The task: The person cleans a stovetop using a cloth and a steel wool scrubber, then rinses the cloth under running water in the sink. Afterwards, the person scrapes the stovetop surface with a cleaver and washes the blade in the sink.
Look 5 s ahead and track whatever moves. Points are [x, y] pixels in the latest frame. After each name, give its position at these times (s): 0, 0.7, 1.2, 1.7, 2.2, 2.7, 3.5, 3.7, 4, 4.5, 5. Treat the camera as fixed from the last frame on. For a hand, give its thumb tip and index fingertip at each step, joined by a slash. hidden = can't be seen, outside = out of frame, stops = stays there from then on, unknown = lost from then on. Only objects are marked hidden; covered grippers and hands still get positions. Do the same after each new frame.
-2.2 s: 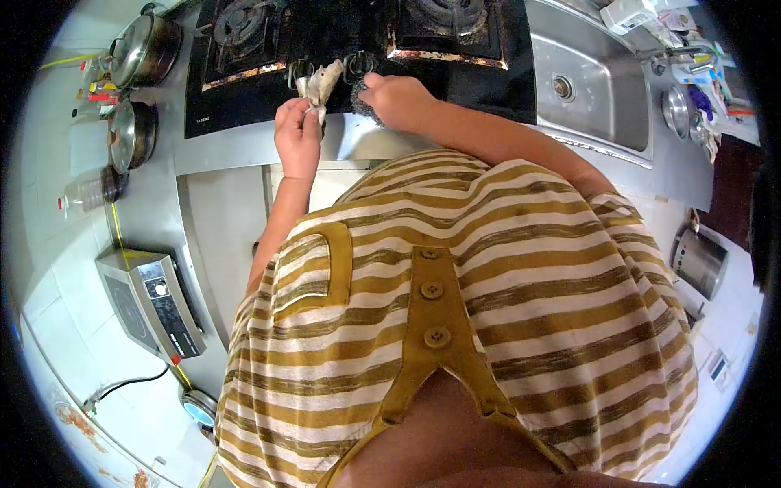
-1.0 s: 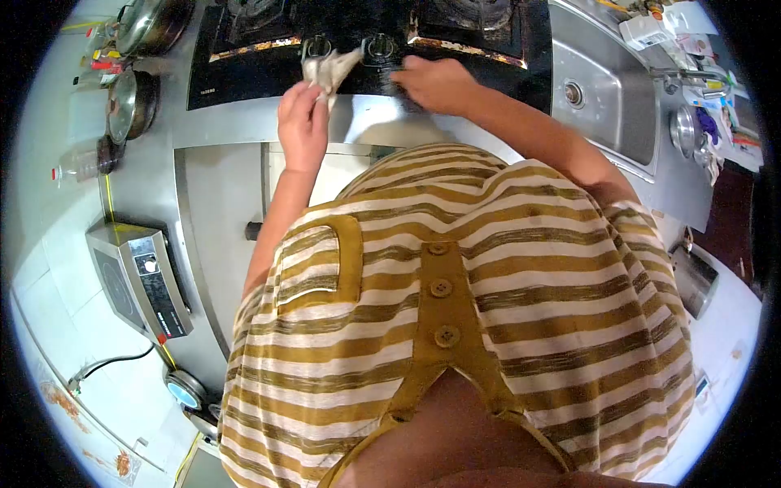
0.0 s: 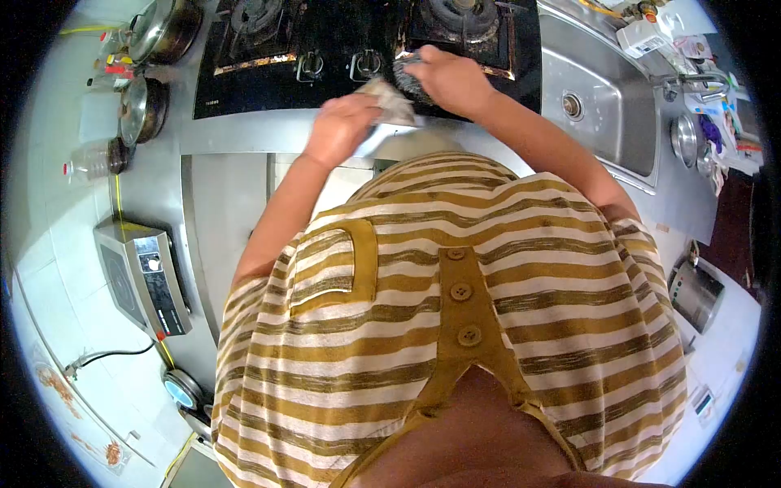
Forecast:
beige cleaning cloth: [386, 101] [336, 97] [341, 96] [447, 113] [321, 127] [496, 149] [568, 116] [577, 111] [609, 117] [641, 120] [633, 97]
steel wool scrubber: [408, 73] [396, 66] [379, 52] [481, 87] [576, 145] [566, 167] [588, 189] [608, 175] [657, 153] [655, 104] [629, 114]
left hand: [366, 124]/[381, 113] [323, 118]/[331, 107] [324, 117]/[331, 104] [422, 128]/[434, 115] [320, 141]/[311, 128] [495, 145]/[495, 141] [563, 95]/[579, 101] [571, 83]/[589, 94] [607, 92]/[613, 101] [646, 111]/[642, 107] [633, 104]/[628, 103]
right hand: [424, 78]/[412, 70] [406, 76]/[391, 67] [392, 62]/[388, 59] [483, 105]/[485, 93] [586, 145]/[589, 138] [581, 168]/[577, 165] [607, 194]/[602, 184] [631, 182]/[626, 171] [685, 162]/[676, 152] [673, 101]/[673, 94] [652, 109]/[649, 113]

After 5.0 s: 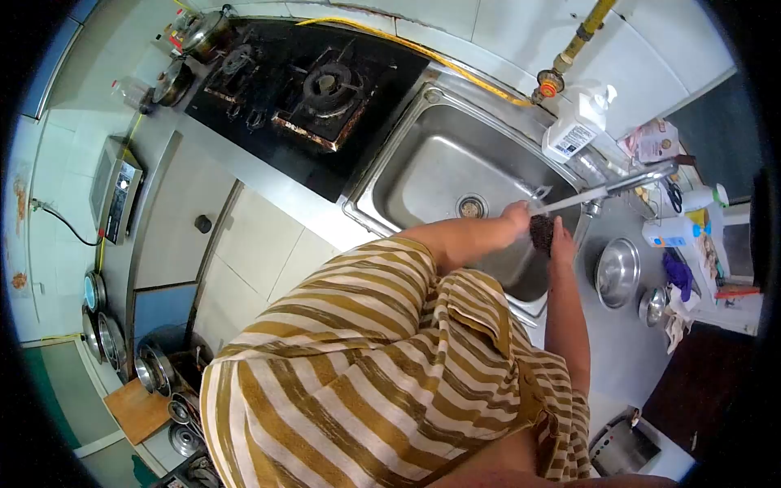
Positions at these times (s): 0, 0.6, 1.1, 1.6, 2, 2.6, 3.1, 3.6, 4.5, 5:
beige cleaning cloth: [535, 205] [509, 196] [543, 205] [531, 198] [515, 213] [518, 202] [511, 199] [509, 192] [524, 207] [516, 226]
steel wool scrubber: [542, 231] [534, 218] [501, 263] stops
left hand: [530, 211]/[529, 212] [525, 204]/[527, 207] [545, 207]/[550, 193] [509, 186]/[521, 196] [527, 195]/[536, 202] [516, 175]/[521, 188] [507, 179]/[527, 199] [518, 194]/[524, 200] [497, 191]/[498, 196] [520, 200]/[526, 208]
right hand: [554, 220]/[556, 228] [536, 194]/[540, 203] [561, 216]/[535, 212] [550, 199]/[543, 193] [522, 191]/[528, 191] [534, 215]/[526, 209] [505, 209]/[508, 205] [506, 199]/[509, 190] [558, 200]/[545, 192] [523, 200]/[525, 204]

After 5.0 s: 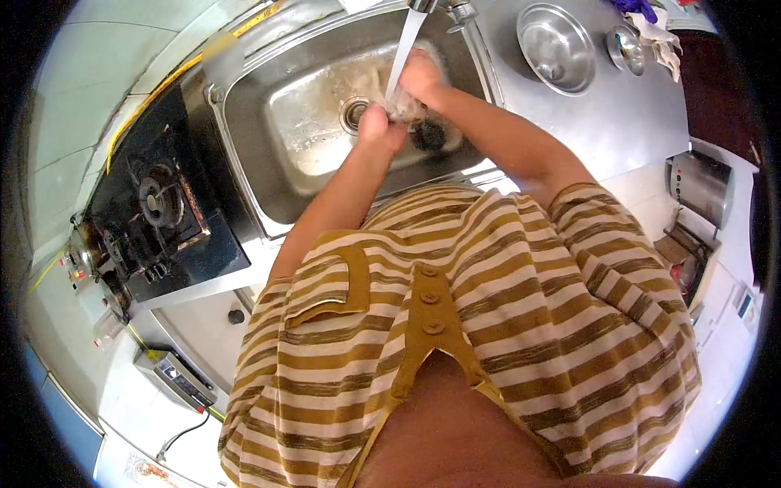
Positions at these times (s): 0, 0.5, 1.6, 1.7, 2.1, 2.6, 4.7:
beige cleaning cloth: [400, 102] [398, 110] [370, 106] [403, 99] [401, 104] [398, 110] [385, 104]
left hand: [374, 83]/[390, 79] [393, 100]/[394, 91] [348, 100]/[353, 80] [372, 83]/[384, 78] [351, 91]/[363, 80] [376, 85]/[391, 82] [370, 81]/[383, 79]
right hand: [383, 72]/[392, 69] [382, 79]/[386, 83] [360, 103]/[360, 90] [377, 78]/[377, 75] [354, 105]/[355, 91] [384, 84]/[384, 82] [364, 89]/[368, 84]

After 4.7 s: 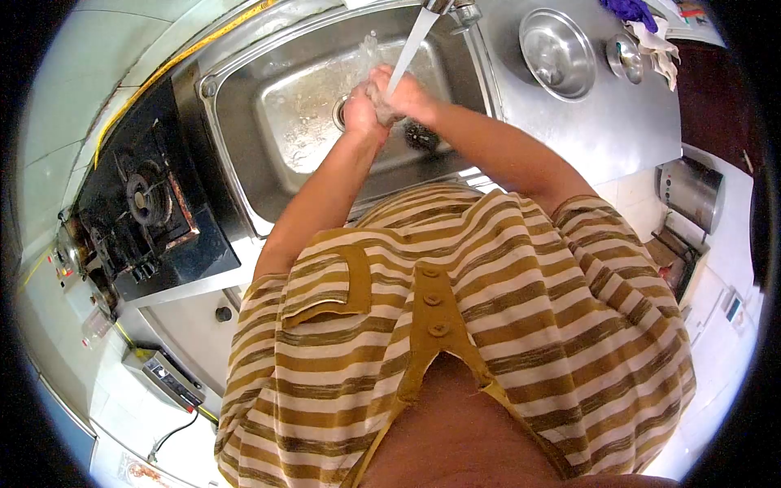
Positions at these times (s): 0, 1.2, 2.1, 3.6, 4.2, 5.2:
beige cleaning cloth: [382, 102] [381, 92] [380, 149] [377, 147] [535, 130] hidden
left hand: [368, 79]/[381, 77] [341, 99]/[362, 75] [375, 164]/[402, 143] [372, 167]/[354, 140] [353, 162]/[353, 143] [447, 353]/[444, 349]
right hand: [362, 86]/[366, 81] [394, 89]/[371, 105] [386, 163]/[388, 171] [409, 51]/[411, 30] [526, 141]/[548, 117] [361, 259]/[347, 260]

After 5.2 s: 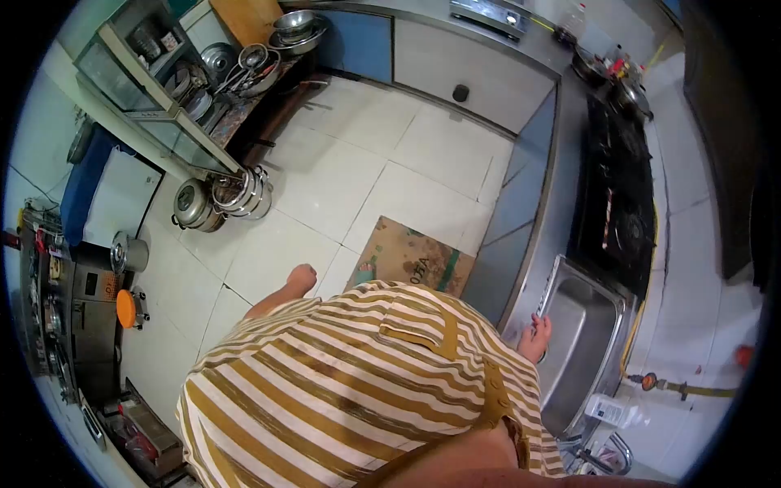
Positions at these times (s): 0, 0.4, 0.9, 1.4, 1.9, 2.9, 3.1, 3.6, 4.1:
left hand: [313, 278]/[315, 275] [300, 234]/[303, 231] [288, 230]/[289, 230] [203, 50]/[198, 49] outside outside stops
right hand: [529, 328]/[534, 318] [472, 267]/[478, 258] [462, 217]/[467, 219] [461, 5]/outside outside outside stops

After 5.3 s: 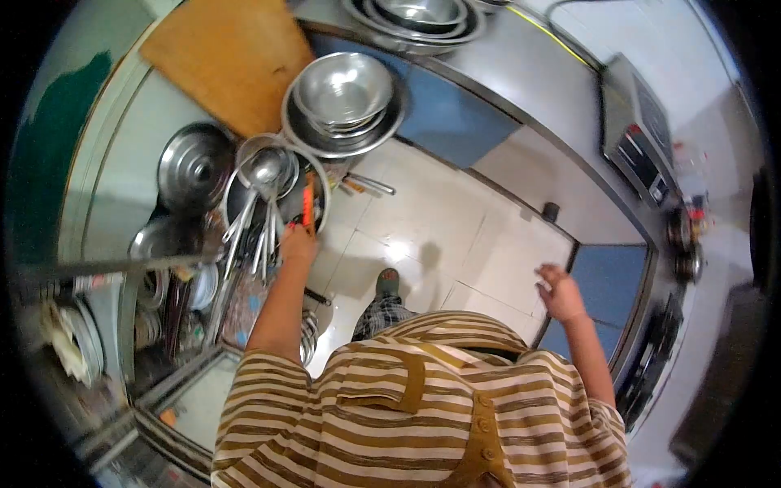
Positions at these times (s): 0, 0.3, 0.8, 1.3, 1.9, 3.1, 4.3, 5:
black-handled cleaver: hidden hidden [340, 195] [618, 339] [660, 382] [660, 385] [653, 376] [654, 374]
left hand: [310, 235]/[299, 230] [303, 238]/[290, 228] [349, 219]/[346, 230] [612, 348]/[615, 342] [656, 378]/[669, 375] [655, 381]/[660, 379] [649, 378]/[655, 371] [651, 375]/[657, 369]
right hand: [541, 288]/[538, 272] [532, 348]/[533, 342] [532, 372]/[531, 367] [629, 361]/[631, 344] [646, 401]/[654, 394] [659, 392]/[663, 385] [650, 383]/[655, 373] [653, 381]/[656, 371]

